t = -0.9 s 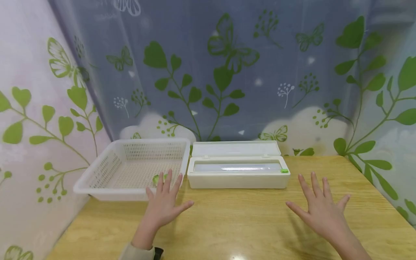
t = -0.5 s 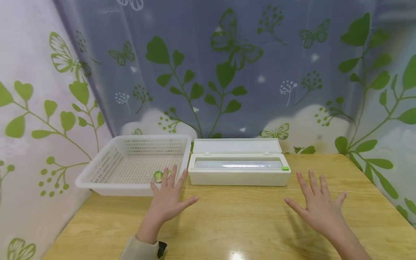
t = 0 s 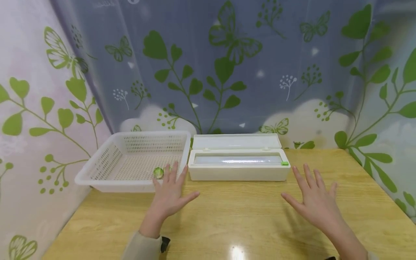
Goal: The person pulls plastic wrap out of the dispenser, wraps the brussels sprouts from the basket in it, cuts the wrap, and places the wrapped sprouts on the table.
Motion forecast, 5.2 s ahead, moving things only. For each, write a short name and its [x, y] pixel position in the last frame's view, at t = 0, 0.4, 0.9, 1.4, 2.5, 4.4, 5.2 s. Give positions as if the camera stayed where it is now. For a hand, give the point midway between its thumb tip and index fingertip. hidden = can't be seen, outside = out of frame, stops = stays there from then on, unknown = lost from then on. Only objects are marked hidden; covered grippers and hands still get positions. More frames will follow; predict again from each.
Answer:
left hand: [193, 176] [196, 172] [200, 172] [208, 163] [210, 164] [206, 161] [206, 156]
right hand: [285, 178] [283, 175] [284, 176] [275, 167] [266, 164] [266, 158] [263, 156]

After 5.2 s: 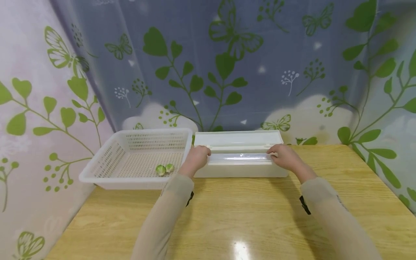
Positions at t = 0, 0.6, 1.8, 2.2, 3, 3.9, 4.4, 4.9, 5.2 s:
clear plastic wrap: [239, 156] [236, 156] [232, 156] [235, 155] [238, 154] [240, 151] [240, 144] [241, 137] [241, 132]
left hand: [208, 153] [207, 149] [210, 151] [209, 151] [209, 152] [205, 149] [201, 143] [198, 131] [195, 124]
right hand: [265, 153] [257, 152] [250, 151] [259, 154] [267, 153] [273, 147] [277, 142] [283, 129] [285, 122]

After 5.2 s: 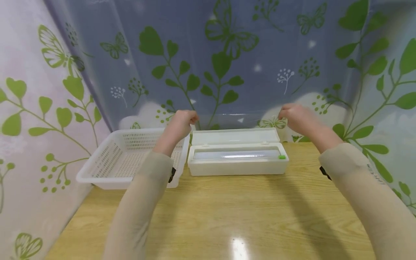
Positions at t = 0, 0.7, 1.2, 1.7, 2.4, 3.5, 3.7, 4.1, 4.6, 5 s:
clear plastic wrap: [238, 130] [238, 125] [238, 136] [240, 157] [239, 186] [240, 189] stops
left hand: [192, 122] [195, 115] [192, 134] [190, 164] [197, 211] [197, 214] [196, 213] [197, 218] stops
right hand: [281, 120] [284, 115] [283, 135] [290, 159] [272, 206] [286, 214] [289, 215] [286, 220] stops

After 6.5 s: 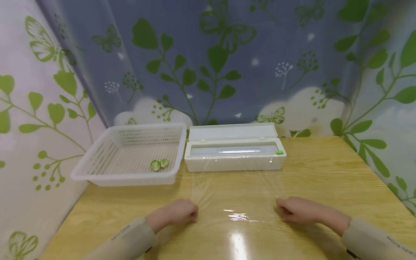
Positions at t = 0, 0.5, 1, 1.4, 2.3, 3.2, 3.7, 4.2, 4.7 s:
left hand: [196, 215] [195, 215] [193, 213] [196, 194] [176, 158] [160, 157] [161, 161] stops

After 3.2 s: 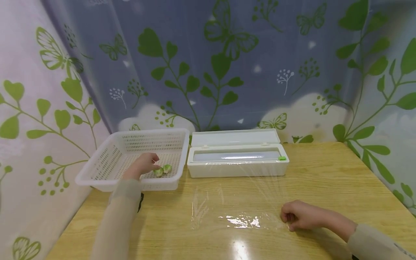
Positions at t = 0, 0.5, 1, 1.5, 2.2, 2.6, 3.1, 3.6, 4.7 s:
green brussels sprout: [159, 172] [159, 170] [159, 170] [157, 166] [167, 152] [185, 157] [212, 175] [235, 196] [241, 205]
left hand: [162, 162] [163, 166] [162, 168] [161, 165] [173, 152] [188, 157] [213, 175] [235, 198] [239, 205]

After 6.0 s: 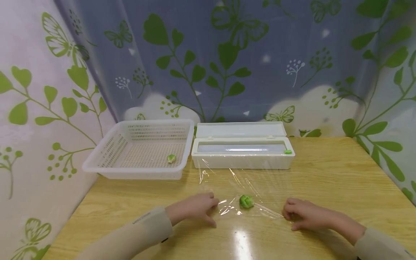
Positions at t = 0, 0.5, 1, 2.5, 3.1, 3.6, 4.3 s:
clear plastic wrap: [243, 187] [243, 187] [243, 187] [246, 180] [245, 177] stops
green brussels sprout: [246, 201] [246, 201] [246, 201] [246, 190] [246, 187] stops
left hand: [215, 213] [215, 211] [213, 210] [211, 183] stops
right hand: [287, 220] [284, 212] [284, 215] [281, 186] [280, 180] [277, 184] [278, 185]

